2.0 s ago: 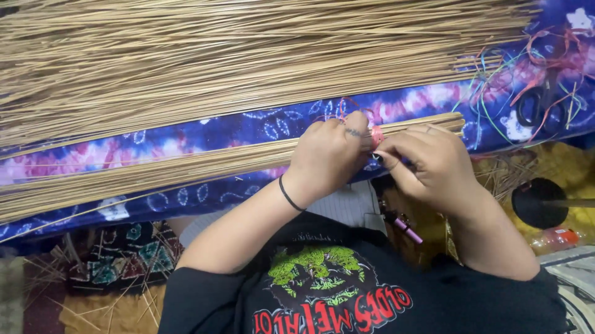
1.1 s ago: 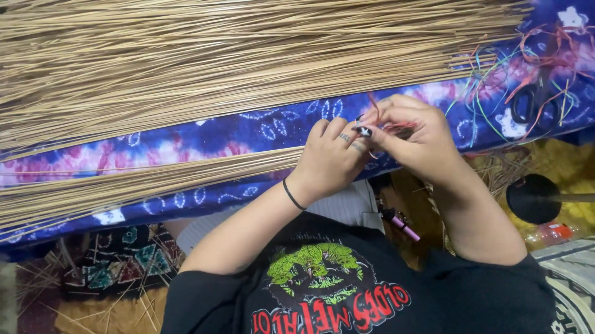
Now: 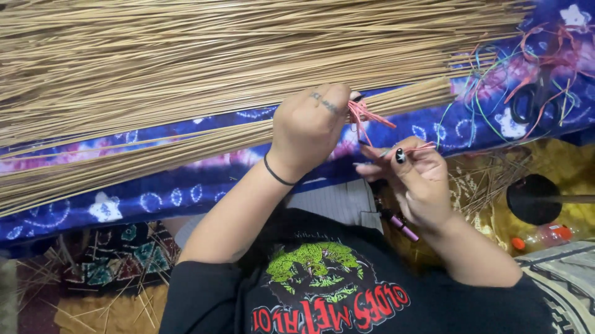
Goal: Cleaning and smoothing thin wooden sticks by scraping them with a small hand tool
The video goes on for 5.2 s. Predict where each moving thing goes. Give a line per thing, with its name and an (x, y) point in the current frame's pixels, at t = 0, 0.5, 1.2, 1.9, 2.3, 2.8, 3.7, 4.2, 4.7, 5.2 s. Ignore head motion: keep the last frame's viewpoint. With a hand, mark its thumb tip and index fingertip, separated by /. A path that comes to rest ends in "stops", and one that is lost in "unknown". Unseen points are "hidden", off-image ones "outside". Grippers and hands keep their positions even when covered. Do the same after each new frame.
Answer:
bundle of thin wooden sticks: (228, 139) (220, 165) (212, 171) (231, 167) (233, 165) (233, 166) (227, 165) (224, 166) stops
red plastic string: (364, 116) (374, 131) (380, 141) (377, 141) (364, 134) (365, 142) (373, 143) (368, 140) (365, 150) (370, 149)
left hand: (331, 98)/(342, 105) (371, 125)/(357, 138) (370, 142)/(364, 136) (361, 141)/(356, 136) (352, 139)/(352, 137) (351, 141)/(353, 132) (370, 144)/(366, 146) (367, 163)/(371, 161) (373, 171)/(378, 170) (379, 186)/(378, 172)
right hand: (393, 156)/(388, 159) (389, 117)/(386, 124) (380, 136)/(379, 135) (379, 130)/(378, 132) (369, 126)/(368, 127) (369, 130)/(369, 134) (374, 130)/(370, 124) (371, 112)/(375, 111) (354, 119)/(368, 125) (358, 114)/(365, 102)

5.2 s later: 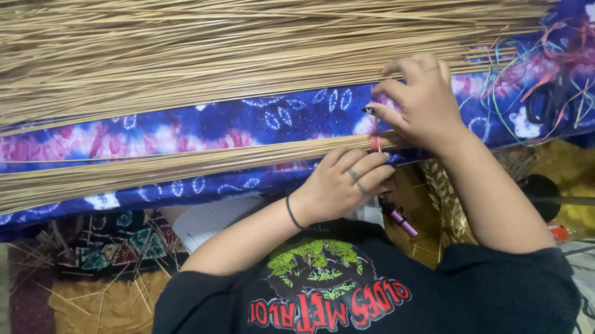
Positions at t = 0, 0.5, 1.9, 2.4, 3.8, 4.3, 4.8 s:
bundle of thin wooden sticks: (228, 160) (182, 173) outside outside hidden hidden hidden
red plastic string: (376, 143) (393, 107) outside outside stops
single thin wooden stick: hidden hidden hidden hidden (248, 160) (218, 185) (211, 195)
left hand: (389, 184)/(390, 169) (263, 191)/(242, 153) outside outside (279, 151)/(280, 148) (256, 181)/(259, 178) (264, 186)/(270, 180)
right hand: (371, 108)/(378, 94) (340, 163)/(340, 139) outside outside (301, 147)/(297, 141) (297, 175)/(294, 171) (294, 182)/(292, 180)

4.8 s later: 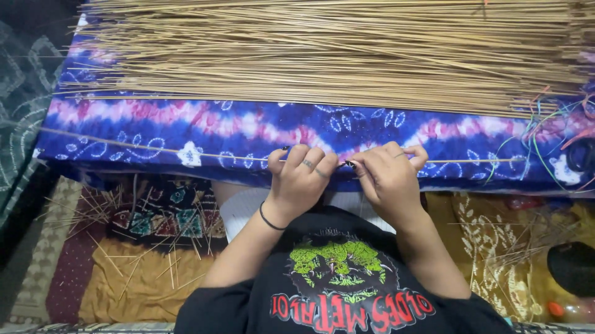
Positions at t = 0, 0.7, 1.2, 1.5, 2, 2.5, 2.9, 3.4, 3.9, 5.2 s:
single thin wooden stick: (284, 160) (258, 167) (282, 165) (278, 159) (255, 164) (245, 162) (232, 167) (218, 166) (209, 169) (206, 172)
left hand: (326, 163)/(331, 160) (322, 158)/(312, 162) (334, 165)/(332, 167) (339, 170)/(330, 161) (320, 160)/(324, 163) (337, 164)/(338, 165) (324, 167)/(327, 169) (328, 167)/(324, 167) (331, 172)/(323, 171) (326, 166)/(321, 168)
right hand: (355, 159)/(352, 159) (364, 168)/(384, 159) (380, 163)/(388, 164) (384, 167)/(395, 169) (384, 166)/(393, 164) (386, 170)/(396, 170) (390, 169)/(400, 170) (400, 170)/(407, 169) (408, 172)/(410, 172) (432, 167)/(427, 164)

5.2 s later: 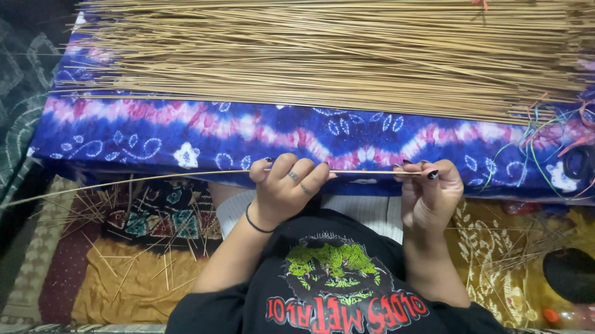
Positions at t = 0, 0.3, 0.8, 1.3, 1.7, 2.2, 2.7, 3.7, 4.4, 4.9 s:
single thin wooden stick: (205, 173) (205, 168) (206, 172) (215, 164) (231, 167) (262, 174) (295, 175) (323, 183) (343, 187) (382, 185)
left hand: (327, 169)/(321, 171) (323, 171)/(315, 170) (328, 173)/(318, 174) (330, 172)/(323, 170) (336, 175)/(329, 178) (333, 180)/(322, 175) (338, 184)/(323, 180) (337, 188)/(330, 180) (343, 190)/(331, 184) (336, 185)/(327, 175)
right hand: (432, 171)/(427, 168) (429, 171)/(419, 170) (405, 176)/(412, 164) (398, 179)/(400, 178) (382, 184)/(384, 182) (395, 181)/(404, 182) (362, 190)/(368, 191) (370, 189)/(380, 186) (366, 191)/(379, 194) (405, 182)/(414, 186)

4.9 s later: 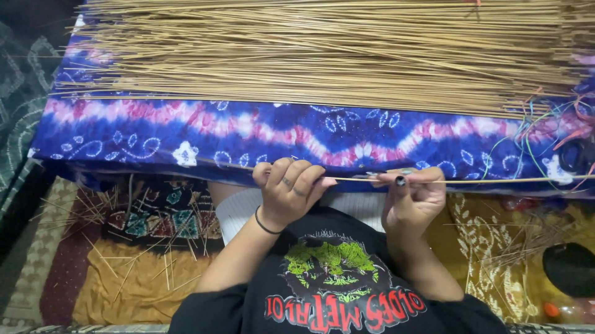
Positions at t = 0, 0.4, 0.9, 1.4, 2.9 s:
single thin wooden stick: (377, 180) (396, 180) (419, 180) (437, 177) (412, 170)
left hand: (331, 180)/(322, 171) (330, 179)/(322, 172) (337, 179)/(330, 175) (334, 185)/(319, 176) (315, 165)/(311, 159)
right hand: (400, 177)/(409, 181) (396, 177)/(404, 179) (363, 178)/(377, 172) (384, 177)/(398, 177) (405, 163)/(410, 164)

